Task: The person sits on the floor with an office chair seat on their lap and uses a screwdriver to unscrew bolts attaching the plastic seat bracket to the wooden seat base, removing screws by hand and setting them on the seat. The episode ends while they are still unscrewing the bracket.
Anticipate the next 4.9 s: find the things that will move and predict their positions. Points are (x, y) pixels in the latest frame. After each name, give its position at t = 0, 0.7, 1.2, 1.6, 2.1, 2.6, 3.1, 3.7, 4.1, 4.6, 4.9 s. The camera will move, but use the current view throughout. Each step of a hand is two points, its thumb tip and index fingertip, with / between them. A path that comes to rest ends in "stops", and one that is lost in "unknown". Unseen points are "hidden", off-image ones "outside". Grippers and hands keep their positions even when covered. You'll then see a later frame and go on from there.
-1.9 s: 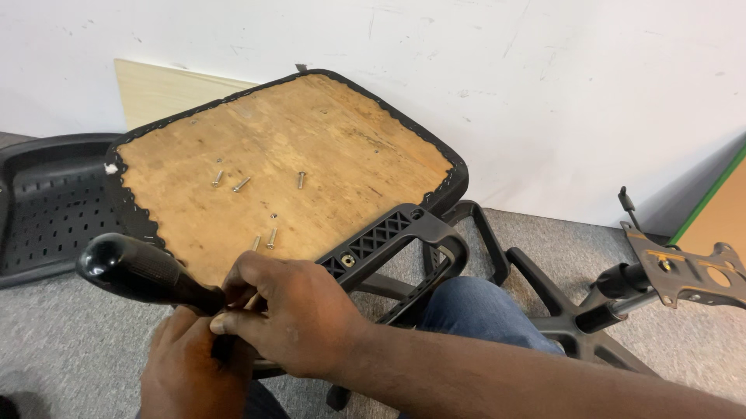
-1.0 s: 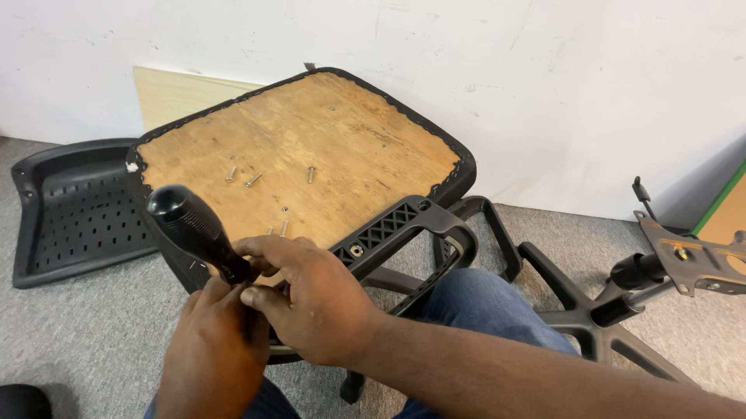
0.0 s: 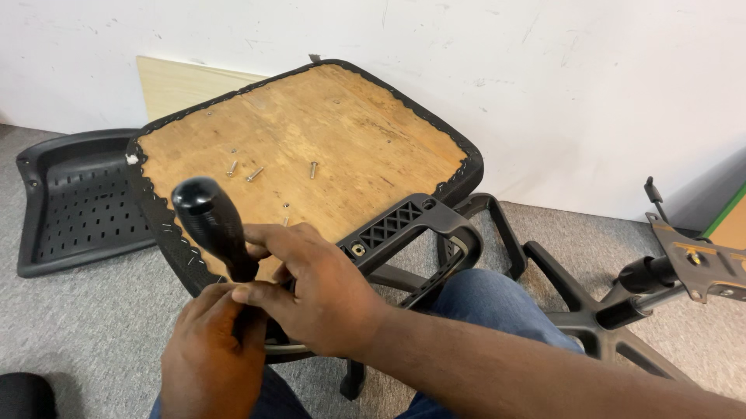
black-handled screwdriver: (226, 244) (230, 235) (211, 242) (228, 242) (247, 225) (239, 241) (238, 248) (194, 249) (218, 243) (237, 223) (247, 225)
left hand: (263, 309)/(256, 291) (261, 316)/(257, 287) (269, 309)/(260, 292) (268, 311)/(263, 287) (273, 295)/(259, 281) (264, 312)/(255, 293) (271, 305)/(260, 296) (270, 311)/(257, 299) (267, 313)/(256, 301) (258, 314)/(248, 300) (261, 310)/(254, 301)
right hand: (235, 299)/(235, 249) (241, 293)/(249, 278) (244, 294)/(249, 279) (245, 298)/(255, 279) (253, 276)/(265, 268) (234, 297)/(241, 269) (246, 303)/(248, 288) (245, 304)/(263, 290) (238, 307)/(255, 290) (243, 294)/(247, 283) (241, 300)/(244, 281)

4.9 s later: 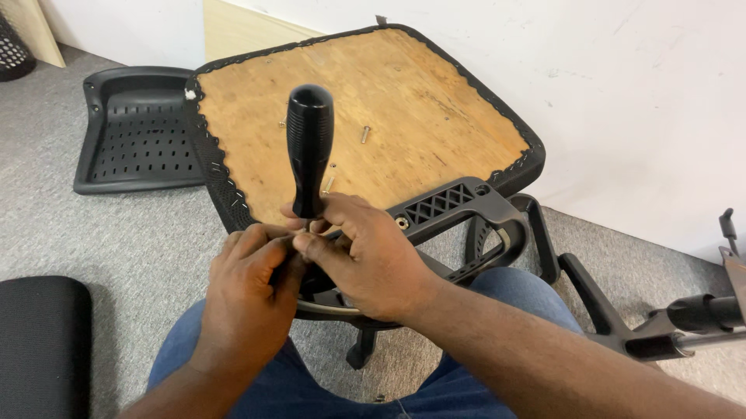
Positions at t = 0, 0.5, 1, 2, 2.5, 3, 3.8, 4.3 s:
black-handled screwdriver: (309, 170) (310, 175) (277, 177) (261, 182) (313, 166) (317, 163) (273, 163) (287, 171)
right hand: (292, 241)/(296, 225) (294, 235)/(286, 210) (296, 236)/(299, 227) (291, 239)/(303, 218) (299, 239)/(309, 221) (298, 231)/(304, 208) (290, 228)/(300, 214) (293, 230)/(294, 224)

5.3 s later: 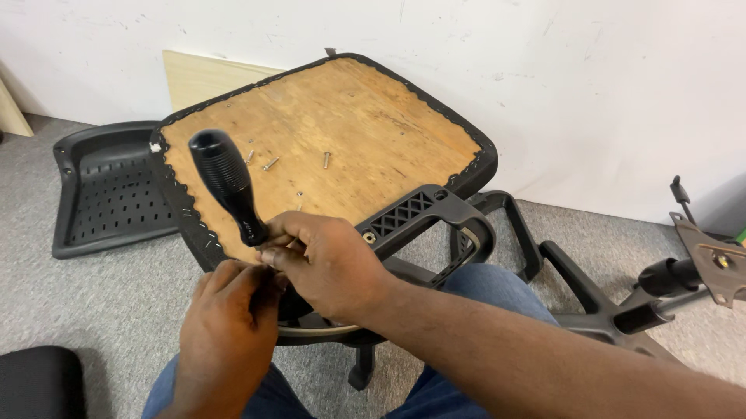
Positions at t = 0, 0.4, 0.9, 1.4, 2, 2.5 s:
black-handled screwdriver: (238, 203) (238, 208) (240, 220) (217, 233) (226, 223) (241, 208)
right hand: (264, 258)/(264, 254) (258, 263)/(271, 249) (249, 271)/(261, 247) (244, 278)/(247, 244) (259, 270)/(263, 252) (249, 273)/(274, 253)

